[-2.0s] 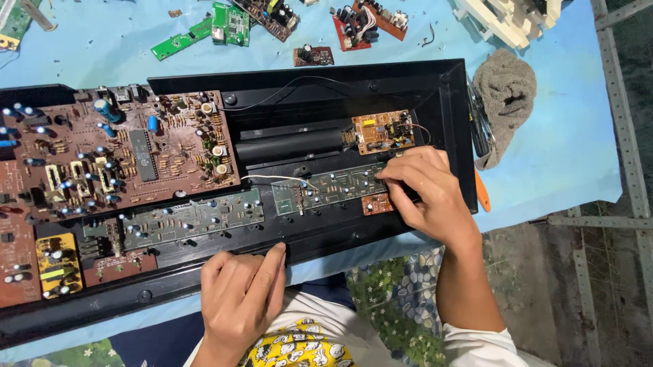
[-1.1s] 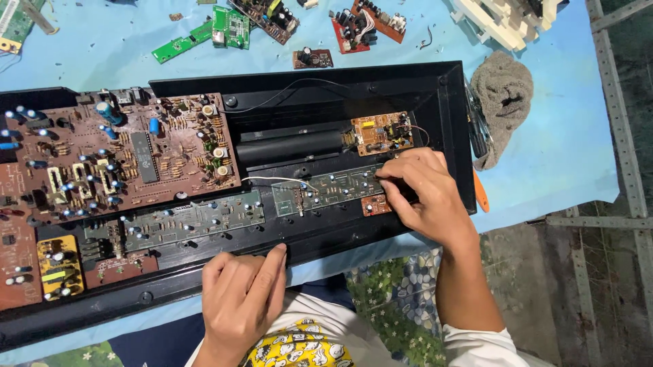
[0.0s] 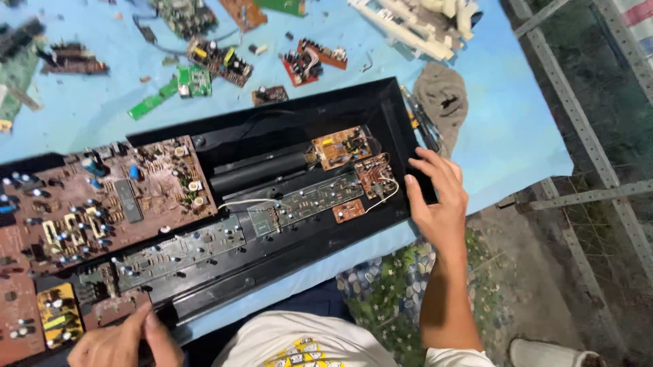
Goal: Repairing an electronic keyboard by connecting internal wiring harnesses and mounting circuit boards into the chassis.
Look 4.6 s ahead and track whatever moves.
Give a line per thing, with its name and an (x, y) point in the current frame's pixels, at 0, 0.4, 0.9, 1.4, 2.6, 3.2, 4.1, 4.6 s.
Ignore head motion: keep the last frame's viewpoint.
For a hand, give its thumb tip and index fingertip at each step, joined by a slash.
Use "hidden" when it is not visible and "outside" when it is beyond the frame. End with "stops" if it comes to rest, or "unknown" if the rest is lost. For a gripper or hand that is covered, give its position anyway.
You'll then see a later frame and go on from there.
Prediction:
left hand: (151, 316)/(148, 308) (119, 305)/(113, 296) (69, 311)/(58, 286) outside outside outside outside outside
right hand: (408, 178)/(413, 162) (421, 183)/(428, 162) (423, 189)/(430, 172) (413, 181)/(423, 158) (42, 41)/(1, 3) outside outside outside

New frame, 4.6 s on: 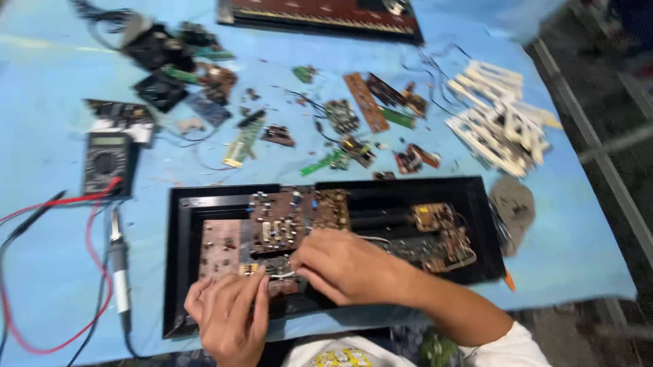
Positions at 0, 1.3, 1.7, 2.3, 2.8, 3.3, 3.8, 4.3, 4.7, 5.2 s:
short white wire: (283, 275) (371, 324) (361, 330) (365, 314) (353, 314) (353, 316) (338, 315) (261, 331) (316, 317) (350, 275)
small dark cutting tool: hidden (447, 317) (445, 319) hidden hidden hidden hidden hidden (348, 317) (350, 309)
left hand: (265, 281)/(262, 272) (321, 335)/(328, 325) (304, 352)/(314, 338) (328, 325)/(339, 312) (312, 326)/(323, 308) (310, 340)/(323, 326) (297, 324)/(304, 311) (234, 340)/(247, 329) (305, 328)/(310, 307) (234, 330)/(238, 314)
right hand: (304, 272)/(300, 267) (423, 315)/(420, 313) (419, 317)/(417, 314) (407, 319)/(402, 316) (392, 314)/(386, 309) (384, 304)/(381, 301) (377, 323)/(371, 311) (387, 297)/(381, 290) (323, 325)/(321, 310) (358, 277)/(357, 273)

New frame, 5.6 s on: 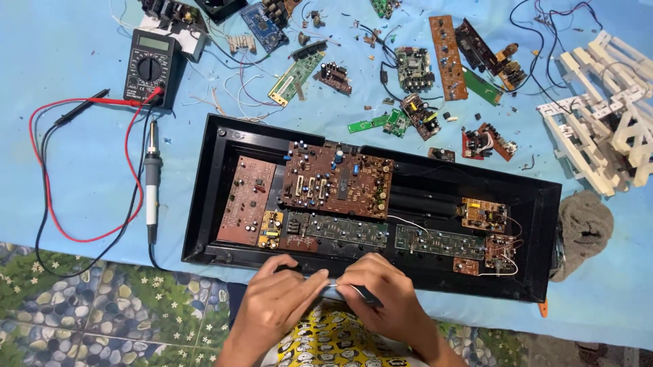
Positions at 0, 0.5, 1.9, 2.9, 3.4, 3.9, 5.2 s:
short white wire: (332, 283) (335, 294) (351, 303) (287, 301) (346, 298) hidden (243, 262)
small dark cutting tool: (365, 295) (369, 302) (391, 311) (392, 311) (392, 311) (387, 299) hidden
left hand: (321, 285)/(327, 276) (329, 301)/(330, 295) (329, 310)/(342, 301) (265, 296)/(269, 301) (330, 303)/(339, 292) (309, 297)/(319, 293) (187, 243)/(187, 235)
right hand: (340, 290)/(342, 282) (346, 298)/(345, 300) (367, 305)/(369, 302) (431, 291)/(435, 284) (365, 306)/(360, 304) (362, 294)/(359, 288) (249, 257)/(253, 254)

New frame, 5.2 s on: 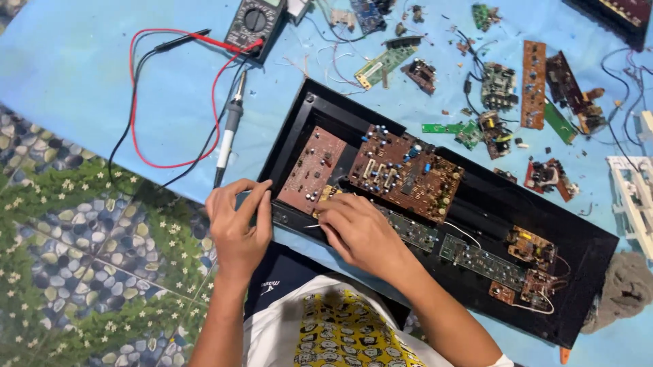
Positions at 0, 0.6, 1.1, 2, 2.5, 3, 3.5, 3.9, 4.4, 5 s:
short white wire: (313, 225) (320, 219) (336, 169) (316, 162) (313, 170) (321, 165) hidden hidden hidden hidden
left hand: (267, 191)/(271, 183) (272, 202)/(274, 197) (296, 199)/(292, 193) (286, 206)/(288, 198) (282, 207)/(289, 198) stops
right hand: (321, 222)/(323, 220) (333, 222)/(327, 217) (348, 169)/(347, 166) (327, 160)/(325, 157) (325, 173)/(322, 165) (333, 165)/(332, 161) (328, 170)/(330, 165) (327, 169)/(328, 164) (326, 171)/(327, 166) (325, 172)/(324, 169)

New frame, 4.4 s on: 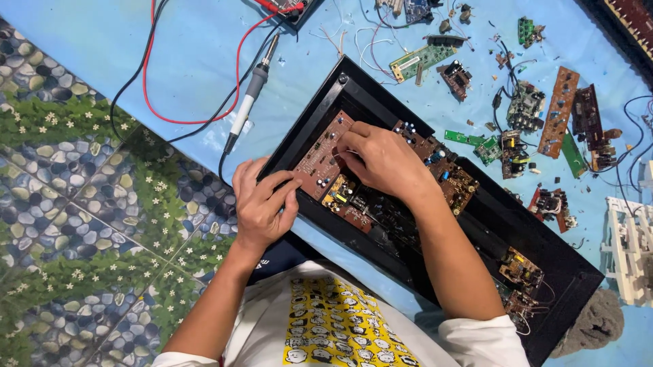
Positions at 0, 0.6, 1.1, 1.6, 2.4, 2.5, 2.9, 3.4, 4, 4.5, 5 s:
right hand: (345, 158)/(347, 152) (343, 158)/(343, 156) (347, 158)/(342, 157) (342, 159)/(345, 156) (343, 157)/(342, 155) (343, 157)/(342, 154) (343, 157)/(342, 153) (342, 157)/(341, 156) (340, 157)/(337, 155) (338, 153)/(336, 153) (340, 163)/(331, 149)

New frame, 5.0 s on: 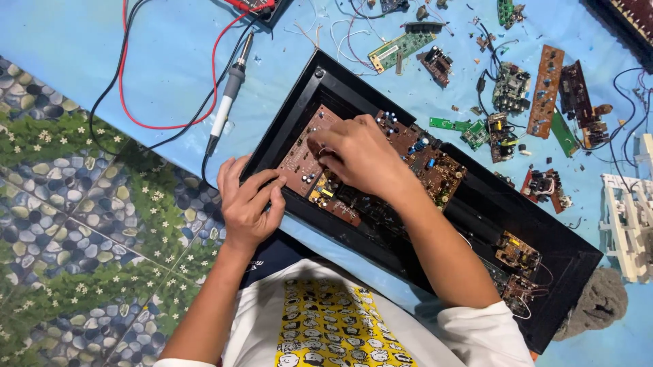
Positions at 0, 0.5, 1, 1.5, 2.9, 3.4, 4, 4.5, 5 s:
short white wire: (325, 152) (355, 150) (376, 149) hidden hidden hidden hidden hidden hidden
left hand: (278, 182)/(288, 180) (294, 185)/(294, 167) (368, 153)/(372, 146) (379, 152)/(386, 147) (375, 158)/(377, 155) (378, 155)/(382, 155) (377, 153)/(383, 151) (378, 153)/(385, 150) (373, 147)/(380, 144)
right hand: (326, 159)/(316, 145) (410, 136)/(401, 126) (442, 159)/(436, 150) (451, 181)/(445, 170) (438, 190)/(436, 173) (397, 188)/(399, 166) stops

